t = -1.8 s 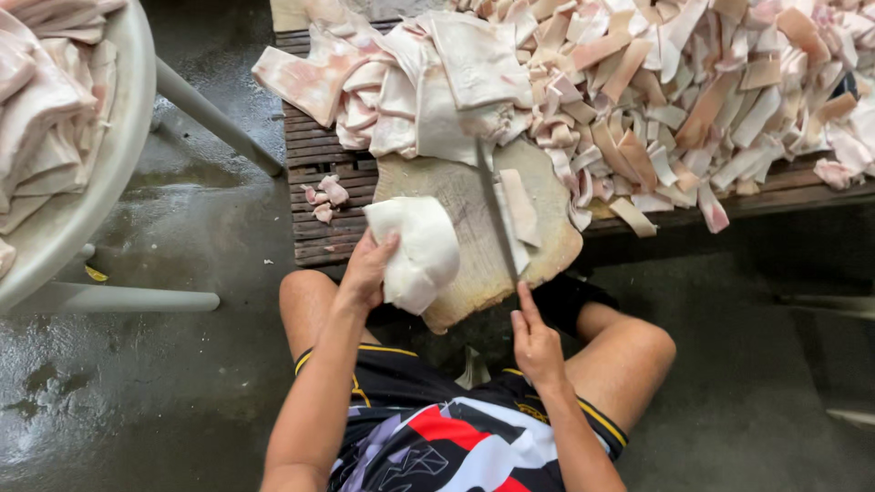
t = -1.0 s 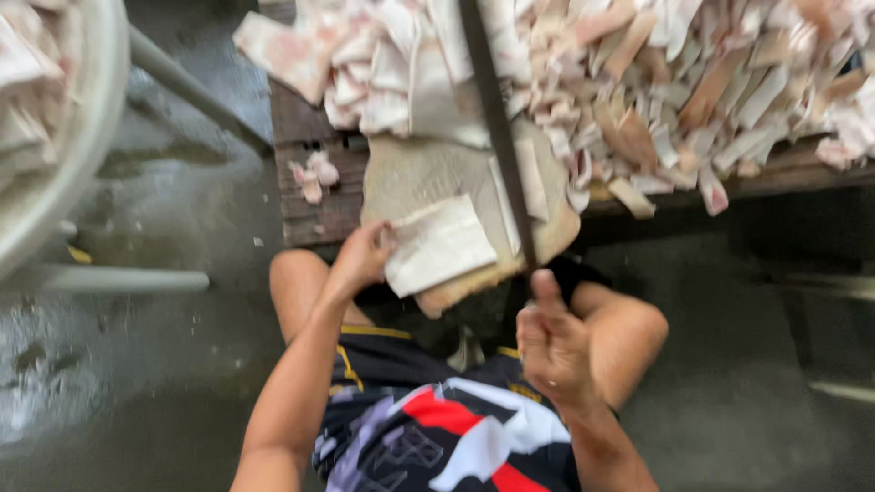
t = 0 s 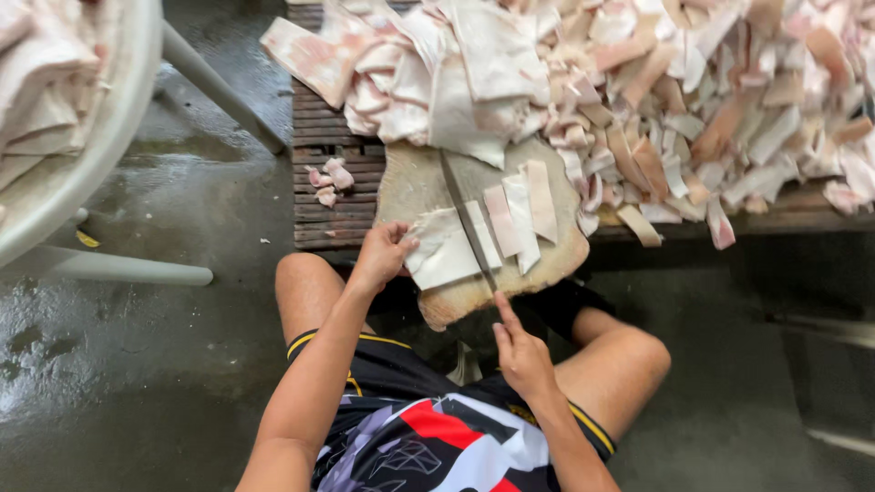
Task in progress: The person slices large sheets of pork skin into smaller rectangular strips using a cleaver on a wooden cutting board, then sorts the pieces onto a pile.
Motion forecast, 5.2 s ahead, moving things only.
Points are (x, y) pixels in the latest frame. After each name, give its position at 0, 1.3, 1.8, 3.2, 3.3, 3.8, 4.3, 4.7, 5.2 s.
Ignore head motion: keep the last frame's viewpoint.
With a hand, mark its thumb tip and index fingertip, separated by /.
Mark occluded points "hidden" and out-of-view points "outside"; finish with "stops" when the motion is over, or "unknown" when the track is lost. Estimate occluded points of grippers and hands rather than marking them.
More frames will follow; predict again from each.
long-bladed cleaver: (472, 235) (454, 240) (518, 158) (622, 226) (632, 227) (619, 223) (610, 221) (602, 220) (619, 220)
handful of pork skin strips: (514, 215) (514, 215) (514, 215) (540, 225) (549, 219) (561, 200) (568, 198) (587, 93) outside
left hand: (419, 239)/(420, 230) (411, 250)/(408, 242) (411, 249)/(409, 250) (500, 238)/(564, 232) (488, 232)/(567, 232) (498, 237)/(551, 223) (516, 245)/(558, 217) (530, 190)/(532, 167) (631, 136)/(632, 107)
right hand: (497, 327)/(501, 291) (483, 331)/(484, 300) (512, 350)/(540, 326) (587, 319)/(614, 290) (596, 316)/(623, 289) (590, 309)/(612, 283) (585, 299)/(606, 274) (585, 297)/(603, 272) (596, 293)/(614, 271)

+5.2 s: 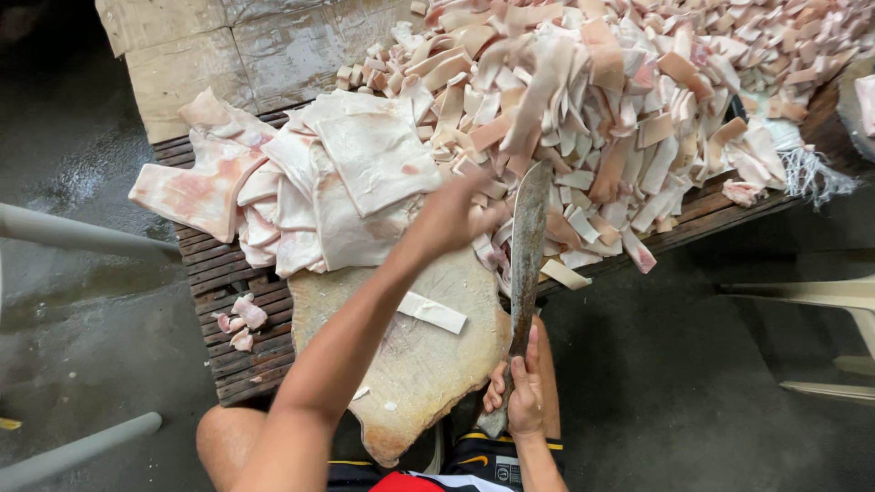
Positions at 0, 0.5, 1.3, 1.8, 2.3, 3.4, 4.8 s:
long-bladed cleaver: (525, 277) (525, 278) (529, 265) (513, 274) (478, 298) (434, 315) (370, 307)
square pork skin sheet with pink spot: (380, 160) (380, 160) (377, 123) (376, 134) (391, 356) (376, 363) (331, 366)
left hand: (503, 216)/(500, 179) (434, 337)/(429, 309) (409, 177)/(411, 165) (372, 141)/(375, 146) (346, 371)/(348, 356) (333, 344)/(324, 322) (302, 349)/(294, 329)
right hand: (517, 362)/(532, 330) (516, 369)/(531, 336) (521, 361)/(537, 328) (514, 366)/(529, 328) (492, 383)/(504, 342) (462, 407)/(464, 369) (445, 458)/(442, 423)

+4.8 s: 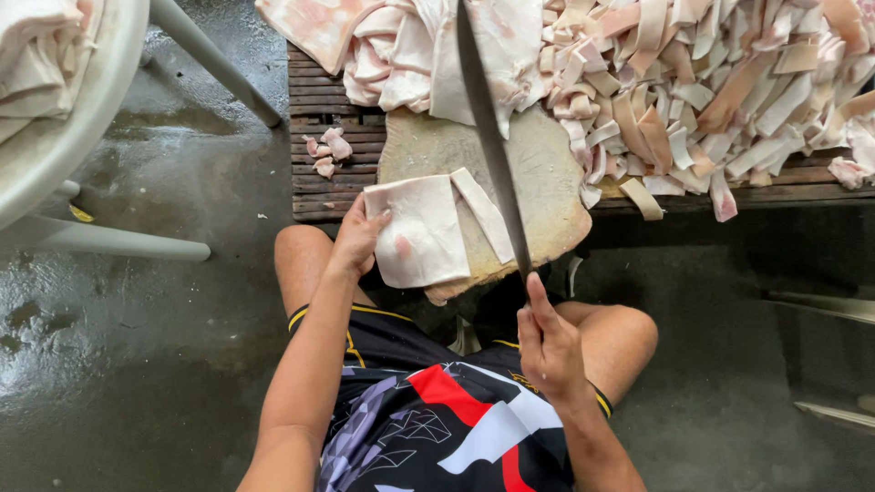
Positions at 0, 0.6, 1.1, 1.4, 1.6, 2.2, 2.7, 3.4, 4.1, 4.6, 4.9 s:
long-bladed cleaver: (496, 161) (494, 226) (510, 219) (498, 196) (516, 147) (455, 214) (436, 184) (467, 218) (487, 182) (458, 215) (494, 186)
square pork skin sheet with pink spot: (418, 231) (424, 236) (442, 213) (436, 221) (433, 223) (412, 225) (437, 247) (431, 232) (423, 223) (428, 227) (436, 232)
left hand: (391, 213)/(389, 194) (398, 216)/(392, 199) (416, 188)/(413, 172) (396, 203)/(392, 190) (395, 204)/(392, 194) (385, 196)/(382, 183) (437, 229)/(437, 213) (393, 239)/(391, 232) (392, 240)/(389, 226) (401, 237)/(396, 223) (412, 237)/(414, 236)
right hand: (520, 320)/(530, 283) (492, 306)/(524, 279) (496, 295)/(534, 279) (511, 300)/(524, 263) (530, 308)/(547, 267) (489, 308)/(492, 272) (481, 283)/(481, 247) (495, 305)/(499, 270) (519, 299)/(524, 266) (489, 295)/(490, 263) (519, 288)/(523, 253)

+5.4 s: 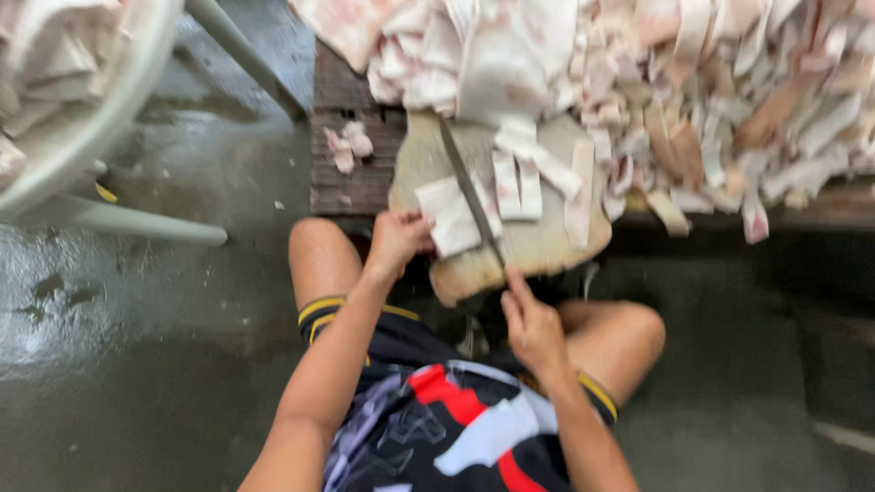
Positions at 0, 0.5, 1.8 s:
long-bladed cleaver: (474, 205) (460, 216) (677, 182)
handful of pork skin strips: (540, 180) (540, 180) (664, 112)
left hand: (431, 219)/(433, 216) (406, 220)/(408, 222) (542, 194)/(542, 175)
right hand: (504, 305)/(507, 273) (489, 308)/(491, 275) (629, 276)/(653, 255)

